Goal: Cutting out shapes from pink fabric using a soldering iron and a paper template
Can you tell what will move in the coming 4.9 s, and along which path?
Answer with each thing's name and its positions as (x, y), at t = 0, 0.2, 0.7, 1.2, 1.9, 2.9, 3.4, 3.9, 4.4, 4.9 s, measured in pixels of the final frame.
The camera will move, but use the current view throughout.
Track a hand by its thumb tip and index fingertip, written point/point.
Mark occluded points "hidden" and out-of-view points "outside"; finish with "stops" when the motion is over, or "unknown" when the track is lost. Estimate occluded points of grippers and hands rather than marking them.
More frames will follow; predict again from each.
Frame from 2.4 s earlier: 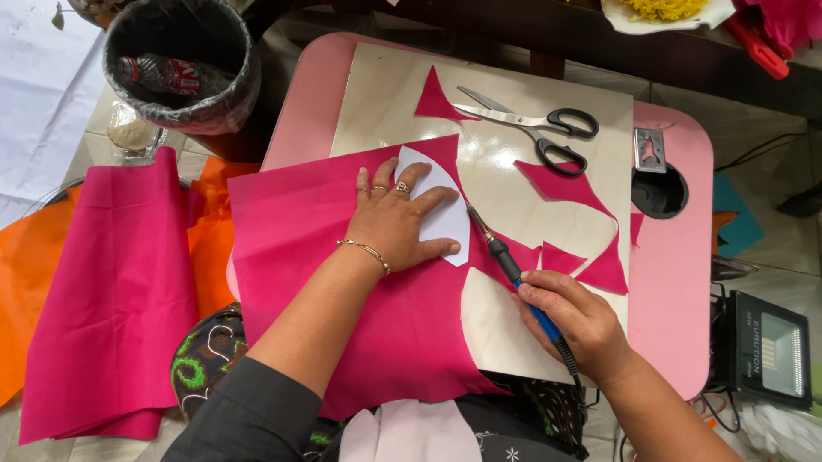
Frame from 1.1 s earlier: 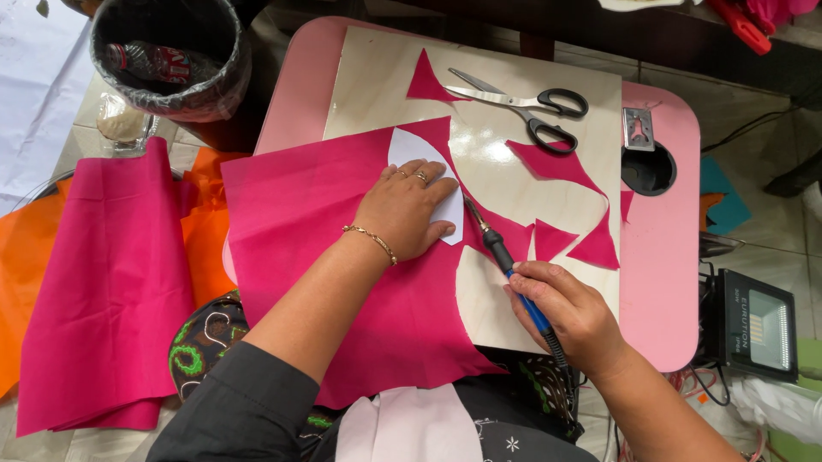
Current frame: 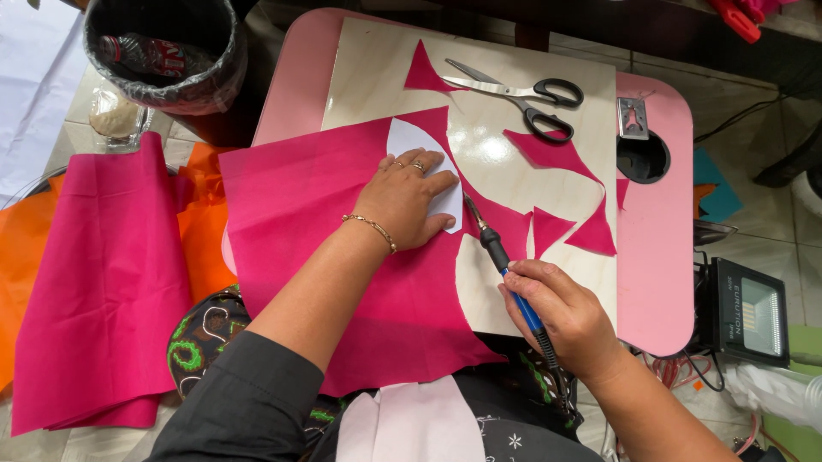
blue and black soldering iron: (501, 258) (500, 261) (497, 271) (493, 280) (492, 297) (492, 312) (495, 324) (573, 190) (543, 149) (560, 125)
large curved pink fabric offcut: (507, 228) (507, 228) (507, 228) (507, 228) (507, 228) (507, 228) (507, 228) (507, 228) (491, 216) (498, 199)
right hand: (506, 283)/(508, 282) (505, 288)/(506, 288) (501, 301)/(508, 294) (498, 311)/(504, 306) (496, 327)/(502, 323) (499, 345)/(499, 339) (504, 359)/(505, 353) (521, 235)/(549, 224) (490, 213)/(522, 182) (507, 198)/(538, 160)

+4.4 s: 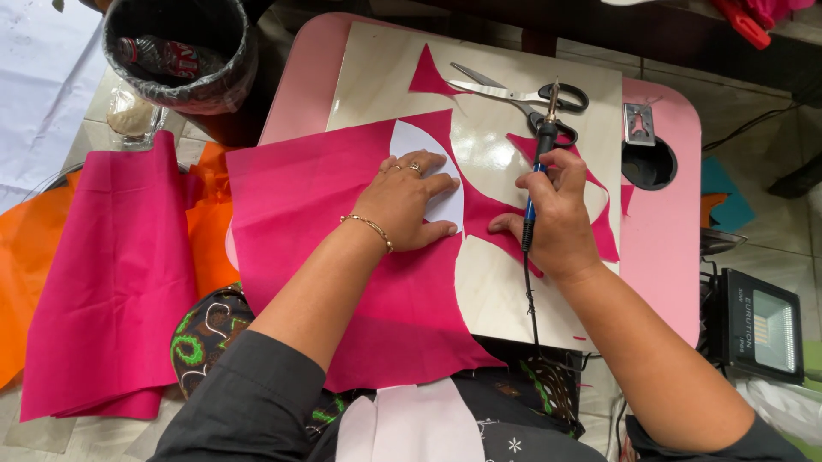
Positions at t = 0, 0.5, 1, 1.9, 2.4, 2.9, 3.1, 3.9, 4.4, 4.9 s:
blue and black soldering iron: (543, 151) (562, 129) (579, 93) (459, 39) (495, 103) (502, 88) (494, 96) (464, 101) (479, 109) (483, 113)
large curved pink fabric offcut: (492, 218) (500, 201) (518, 192) (510, 190) (507, 165) stops
left hand: (453, 228)/(452, 190) (454, 229)/(452, 190) (453, 219)/(449, 191) (442, 202)/(443, 161) (446, 208)/(418, 146) stops
right hand: (490, 215)/(522, 184) (508, 200)/(540, 163) (517, 164)/(557, 125) (438, 119)/(449, 80) (501, 131)/(501, 117) (521, 94)/(527, 87) (514, 100)/(519, 93) (477, 102)/(480, 101) (494, 112)/(498, 109) (499, 117)/(503, 111)

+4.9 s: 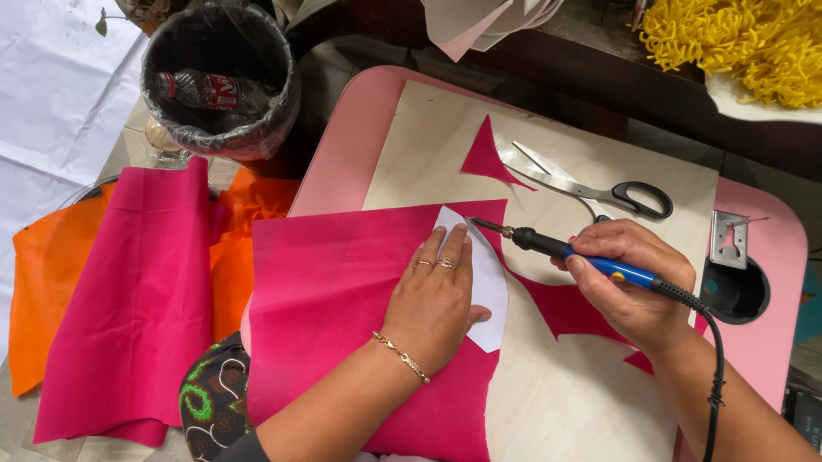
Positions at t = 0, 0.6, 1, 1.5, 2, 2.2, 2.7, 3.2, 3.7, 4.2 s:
blue and black soldering iron: (551, 246) (549, 244) (545, 240) (561, 254) (564, 272) (567, 279) (567, 293) (564, 312) (562, 325) (566, 340)
right hand: (571, 256)/(577, 251) (568, 252)/(576, 250) (560, 249)/(570, 248) (581, 264)/(589, 263) (583, 287)/(589, 281) (586, 294)/(591, 289) (583, 310)/(589, 303) (574, 334)/(583, 329) (573, 349)/(581, 344) (574, 364)/(583, 360)

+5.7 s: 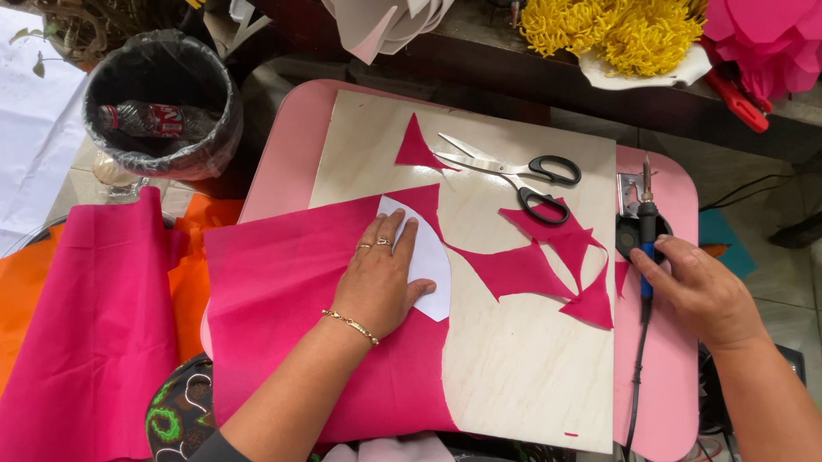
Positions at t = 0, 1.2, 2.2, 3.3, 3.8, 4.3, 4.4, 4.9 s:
blue and black soldering iron: (647, 240) (630, 242) (630, 242) (645, 242) (678, 244) (678, 392) (591, 404) (398, 363)
left hand: (429, 287)/(412, 222) (429, 285)/(407, 224) (426, 284)/(405, 224) (423, 275)/(407, 223) (431, 291)/(409, 221) (386, 247)/(391, 238) (381, 246)/(392, 237) (383, 236)/(402, 233)
right hand: (674, 256)/(638, 255) (446, 196)/(447, 180) (421, 178)/(419, 177) (682, 268)/(632, 254) (688, 264)/(665, 252) (693, 409)/(684, 418) (610, 425)/(600, 428) (408, 377)/(401, 373)

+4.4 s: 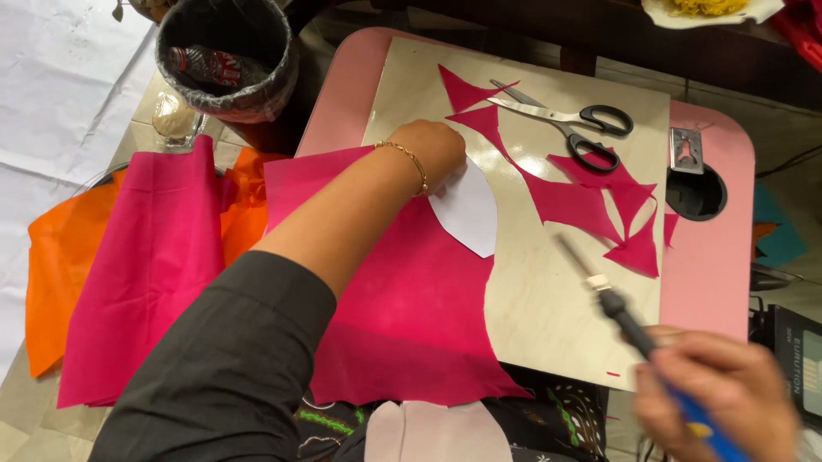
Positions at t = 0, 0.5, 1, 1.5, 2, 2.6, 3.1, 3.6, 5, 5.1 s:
blue and black soldering iron: (638, 336) (454, 269) (424, 242) (422, 235) (420, 233) (419, 233) (420, 237) (419, 233) (418, 241) (419, 242)
left hand: (427, 187)/(438, 181) (428, 180)/(446, 179) (429, 171)/(438, 174) stops
right hand: (658, 355)/(646, 359) (462, 285)/(458, 277) (430, 258)/(423, 247) (433, 252)/(423, 240) (431, 251)/(420, 237) (432, 251)/(420, 237) (434, 253)/(422, 240) (432, 251)/(420, 236) (426, 257)/(422, 243) (427, 258)/(421, 244)

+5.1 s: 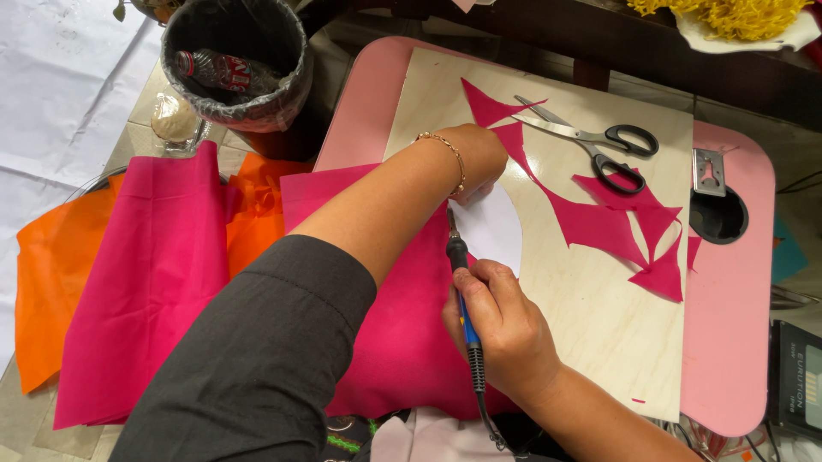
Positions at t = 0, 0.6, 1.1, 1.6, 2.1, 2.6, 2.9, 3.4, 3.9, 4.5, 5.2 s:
blue and black soldering iron: (461, 271) (465, 278) (466, 281) (470, 284) (474, 286) (481, 286) (487, 287) (493, 290) (498, 296) (501, 300) (505, 305)
left hand: (453, 185)/(461, 203) (451, 188)/(455, 202) (449, 191)/(452, 201) (447, 198)/(461, 200) (448, 203)/(464, 199) (446, 192)/(456, 197) (453, 208)/(464, 196) (449, 208)/(455, 196) (457, 221)/(458, 196) (458, 227)/(460, 196) (463, 233)/(464, 194)
right hand: (468, 286)/(464, 273) (471, 293)/(467, 282) (473, 298)/(470, 283) (476, 298)/(472, 285) (478, 302)/(477, 288) (484, 302)/(486, 289) (491, 303)/(493, 289) (497, 308)/(499, 293) (500, 312)/(503, 299) (505, 316)/(510, 304) (512, 321)/(516, 309)

